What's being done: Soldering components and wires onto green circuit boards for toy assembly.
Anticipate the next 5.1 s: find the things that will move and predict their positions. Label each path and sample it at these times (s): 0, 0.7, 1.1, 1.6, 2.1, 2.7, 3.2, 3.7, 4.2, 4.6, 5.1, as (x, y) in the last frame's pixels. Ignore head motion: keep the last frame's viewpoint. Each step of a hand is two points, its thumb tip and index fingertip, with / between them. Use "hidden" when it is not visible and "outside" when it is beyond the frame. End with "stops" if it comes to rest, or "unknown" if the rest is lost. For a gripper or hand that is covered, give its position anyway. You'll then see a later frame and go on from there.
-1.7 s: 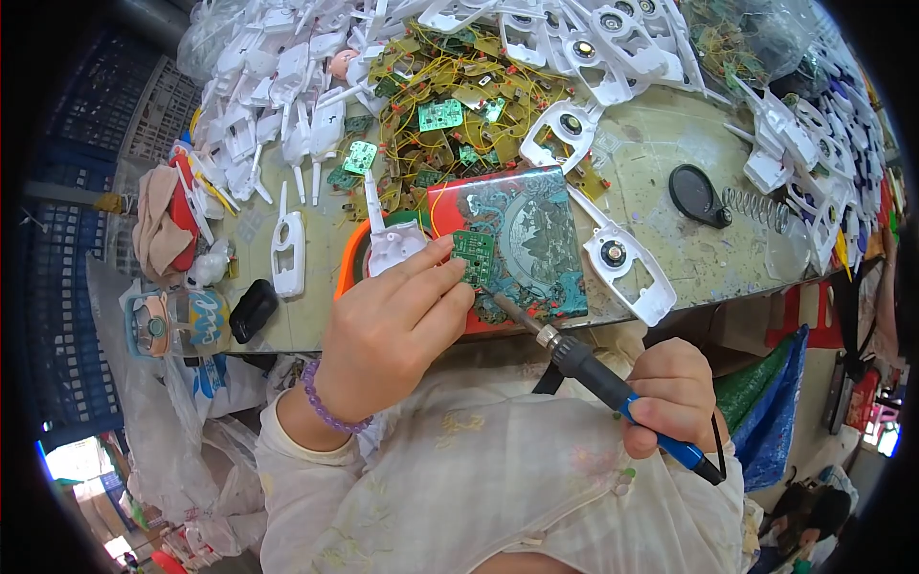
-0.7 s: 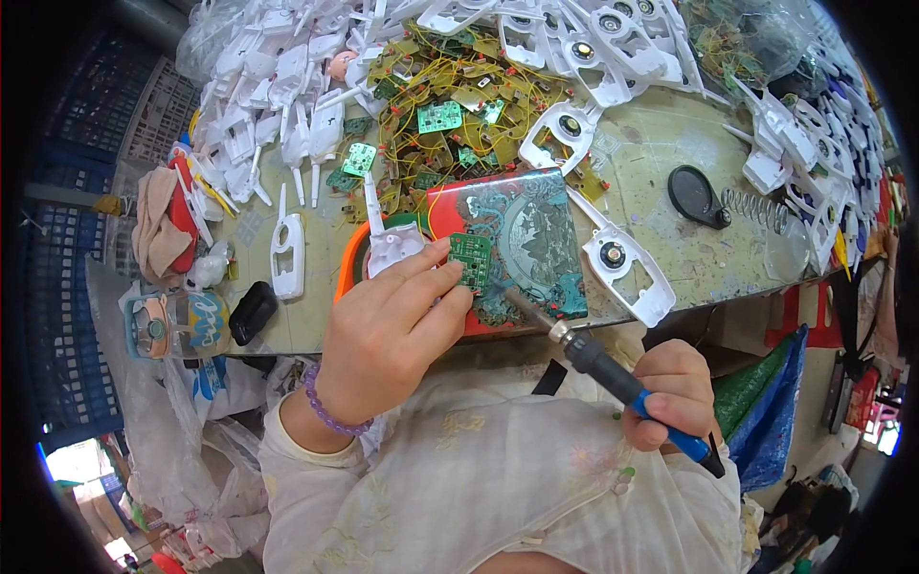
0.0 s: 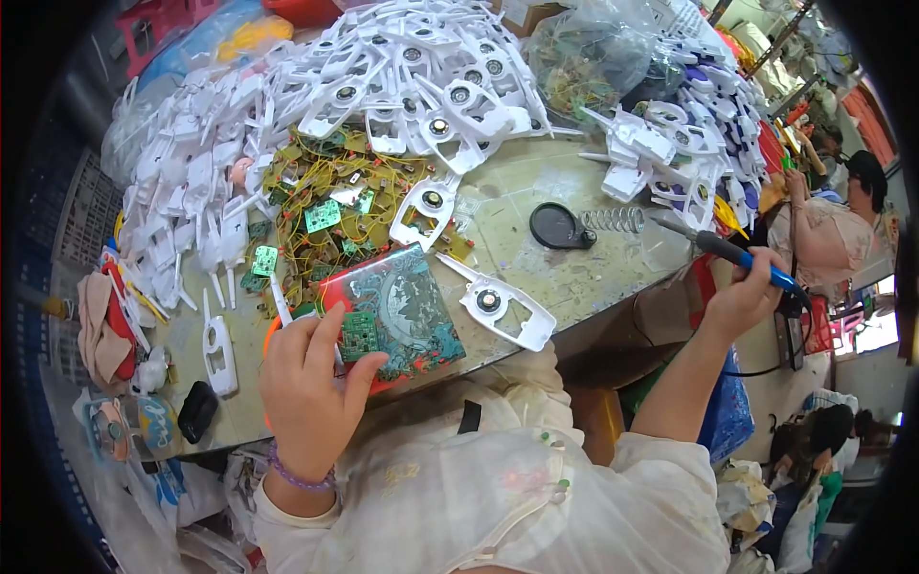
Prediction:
blue-handled soldering iron: (729, 253) (732, 248) (661, 225) (654, 222) (644, 227) (644, 227) (644, 227) (644, 227) (644, 227) (644, 227) (652, 222)
green circuit board with wires: (359, 334) (358, 337) (363, 335) (355, 335) (300, 357) (297, 369) (299, 358) hidden hidden hidden hidden
white toy front shell with speaker: (503, 307) (503, 307) (503, 307) (503, 307) (503, 307) (503, 307) (503, 307) (489, 310) (451, 308) (379, 341) (378, 342)
left hand: (378, 360)/(339, 315) (391, 376)/(316, 312) (388, 351)/(334, 307) (380, 341)/(339, 306) (293, 372)/(287, 324) (296, 389)/(286, 344) (304, 380)/(278, 341) (336, 370)/(334, 360) (352, 363)/(345, 352) (361, 346)/(355, 339) (359, 342)/(355, 332)
right hand: (764, 252)/(754, 249) (766, 245)/(755, 243) (700, 211)/(693, 212) (647, 233)/(664, 229) (413, 357)/(391, 340) (351, 364)/(327, 352) (366, 365)/(334, 358) (491, 306)/(488, 288) (495, 307)/(488, 283) (433, 339)/(425, 313) (669, 227)/(684, 214)

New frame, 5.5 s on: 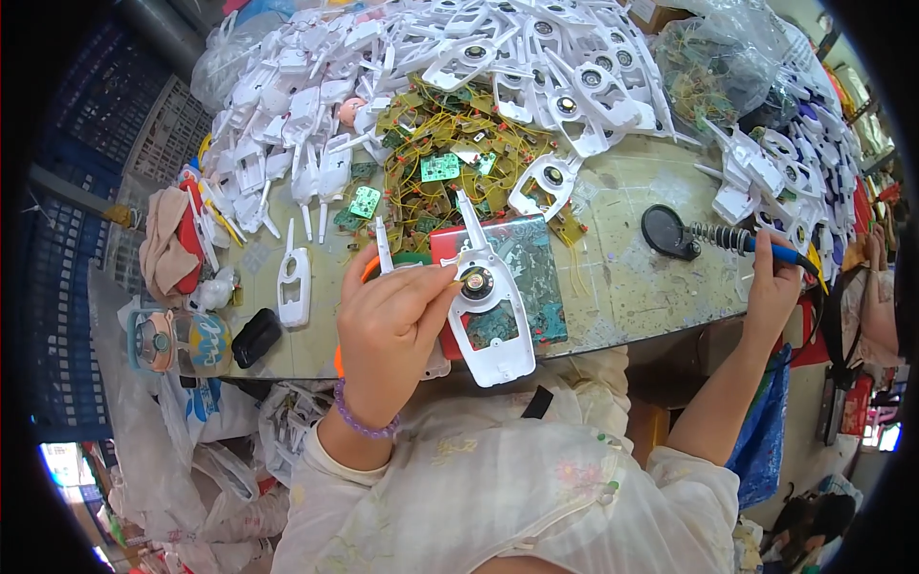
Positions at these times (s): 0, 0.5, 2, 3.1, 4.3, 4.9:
blue-handled soldering iron: (760, 247) (821, 297) (581, 323) (544, 352) (584, 353) hidden
left hand: (449, 286)/(447, 274) (461, 273)/(453, 267) (461, 276)/(456, 269) (458, 280)/(456, 272) (464, 303)/(461, 301) (465, 300)/(461, 298)
right hand: (763, 234)/(761, 234) (836, 306)/(851, 296) (621, 336)/(642, 325) (583, 376)/(602, 365) (616, 386)/(641, 370) unknown

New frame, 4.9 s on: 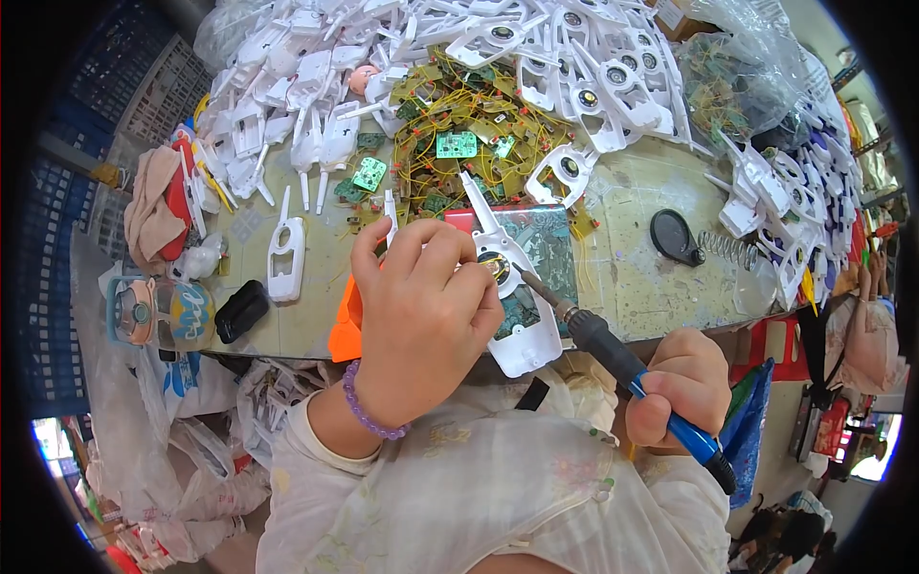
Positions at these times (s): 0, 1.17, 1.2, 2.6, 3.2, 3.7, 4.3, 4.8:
blue-handled soldering iron: hidden (608, 357) (606, 357) (784, 279) (766, 269) stops
white toy back shell: (391, 220) (391, 220) (391, 220) (391, 220) (391, 220) (391, 220) (429, 346) (430, 290)
white toy front shell with speaker: (510, 293) (510, 293) (510, 293) (510, 293) (495, 291) (464, 268) (400, 341) (416, 283)
left hand: (479, 287)/(477, 285) (481, 284)/(478, 291) (481, 284)/(478, 290) (432, 265)/(441, 237) (393, 289)/(414, 268) (398, 291)/(412, 275) (360, 295)/(376, 279) (403, 198)/(402, 220)

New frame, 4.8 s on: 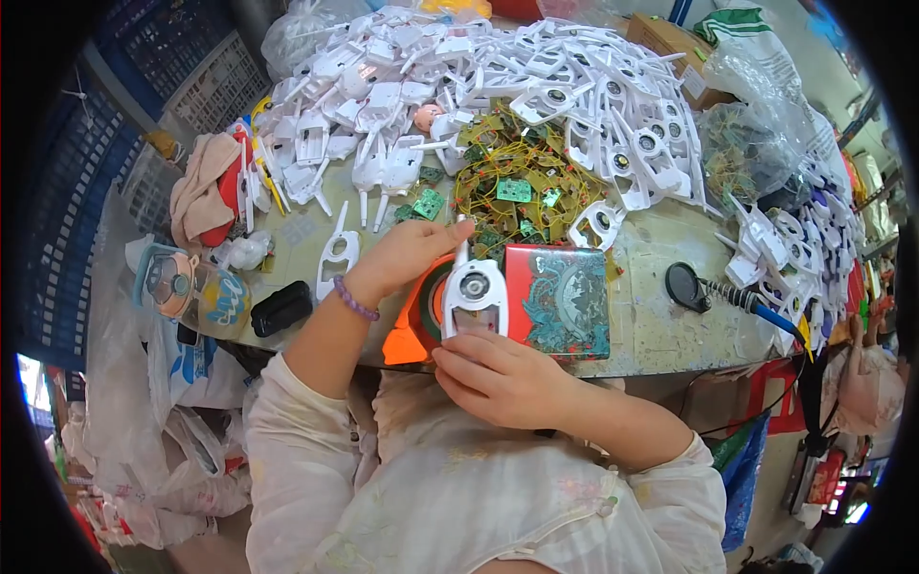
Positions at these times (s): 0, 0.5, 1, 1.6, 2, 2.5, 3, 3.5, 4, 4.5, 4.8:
white toy back shell: (472, 316) (405, 339) hidden hidden hidden hidden hidden hidden hidden hidden hidden
white toy front shell with speaker: (474, 301) (430, 313) hidden hidden hidden hidden hidden hidden hidden hidden hidden
white toy front shell with speaker: (597, 225) (597, 225) (578, 235) (619, 295) (623, 303) (623, 304) (625, 312) stops
white toy back shell: (369, 168) (369, 168) (369, 168) (369, 168) (368, 168) (366, 186) (462, 309) (469, 313) (469, 313) (469, 313) (472, 336)
left hand: (463, 230)/(455, 251) (363, 239)/(377, 253) (288, 399)/(283, 404) (330, 409)/(329, 407) (366, 204)/(349, 205) (295, 203)/(296, 204) (435, 249)/(433, 245) (465, 221)/(469, 206) (523, 203)/(526, 186) (487, 274)/(497, 266) (490, 325)/(492, 311)
right hand: (466, 390)/(446, 372) (541, 339)/(534, 315) (594, 230)/(579, 212) (624, 335)/(613, 325) (608, 340)/(609, 322) (623, 320)/(627, 306) (596, 233)/(594, 224) (543, 226)/(555, 215) (570, 211)/(570, 202) (554, 223)/(562, 207) (578, 218)/(587, 203)

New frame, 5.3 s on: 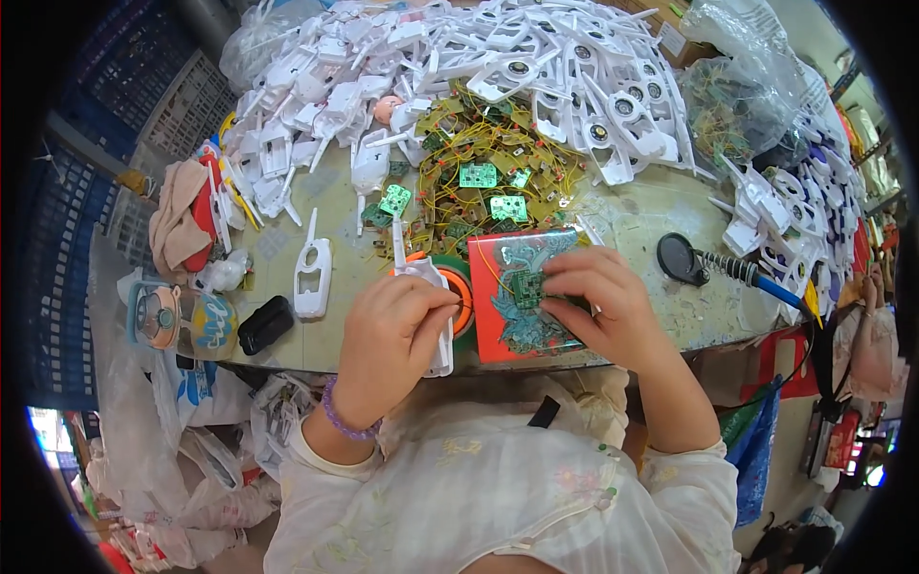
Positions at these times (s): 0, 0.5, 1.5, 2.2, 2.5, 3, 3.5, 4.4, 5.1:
blue-handled soldering iron: (765, 284) (765, 284) (765, 284) (765, 284) (765, 284) (765, 284) (765, 284) (809, 315) (631, 388)
white toy back shell: (431, 313) (446, 318) (447, 297) stops
left hand: (442, 312)/(446, 291) (444, 309)/(453, 291) (497, 330)/(500, 317) (494, 323)/(498, 310) (494, 320)/(497, 308) (492, 318)/(494, 303) (497, 317)/(500, 305) stops
right hand: (552, 310)/(551, 283) (524, 324)/(527, 301) (530, 329)/(531, 313) (537, 301)/(539, 261) (535, 298)/(536, 249) (525, 331)/(531, 316) (528, 389)/(529, 374) (831, 325)/(834, 325) (669, 458)/(670, 421)

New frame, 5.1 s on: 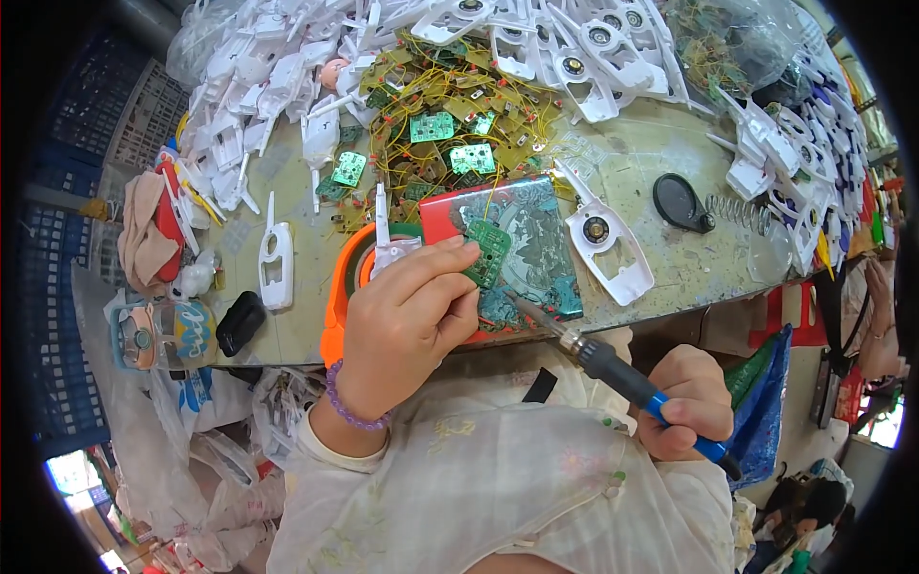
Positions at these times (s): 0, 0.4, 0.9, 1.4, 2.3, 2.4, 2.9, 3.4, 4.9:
blue-handled soldering iron: (625, 379) (607, 375) (607, 375) (615, 385) (794, 323) (806, 323) (827, 285) (776, 221) (771, 228)
white toy front shell with speaker: (606, 244) (606, 244) (606, 244) (606, 244) (606, 244) (606, 244) (606, 244) (606, 244) (864, 291)
green circuit board with wires: (485, 253) (484, 253) (486, 253) (491, 248) (464, 244) (463, 240) (475, 239) (481, 249) (481, 249)
left hand: (465, 292)/(462, 283) (466, 293)/(462, 284) (466, 293)/(465, 286) (464, 291)/(463, 284) (431, 288)/(435, 275) (432, 286)/(435, 273) (459, 285)/(455, 274) (456, 310)/(438, 273) (336, 296)/(302, 255)
right hand: (673, 455)/(675, 408) (652, 447)/(655, 400) (653, 447)/(653, 403) (622, 427)/(632, 408) (791, 344)/(787, 339) (808, 341)/(803, 338) (851, 292)/(843, 291) (783, 208)/(780, 215) (858, 307)/(856, 301)

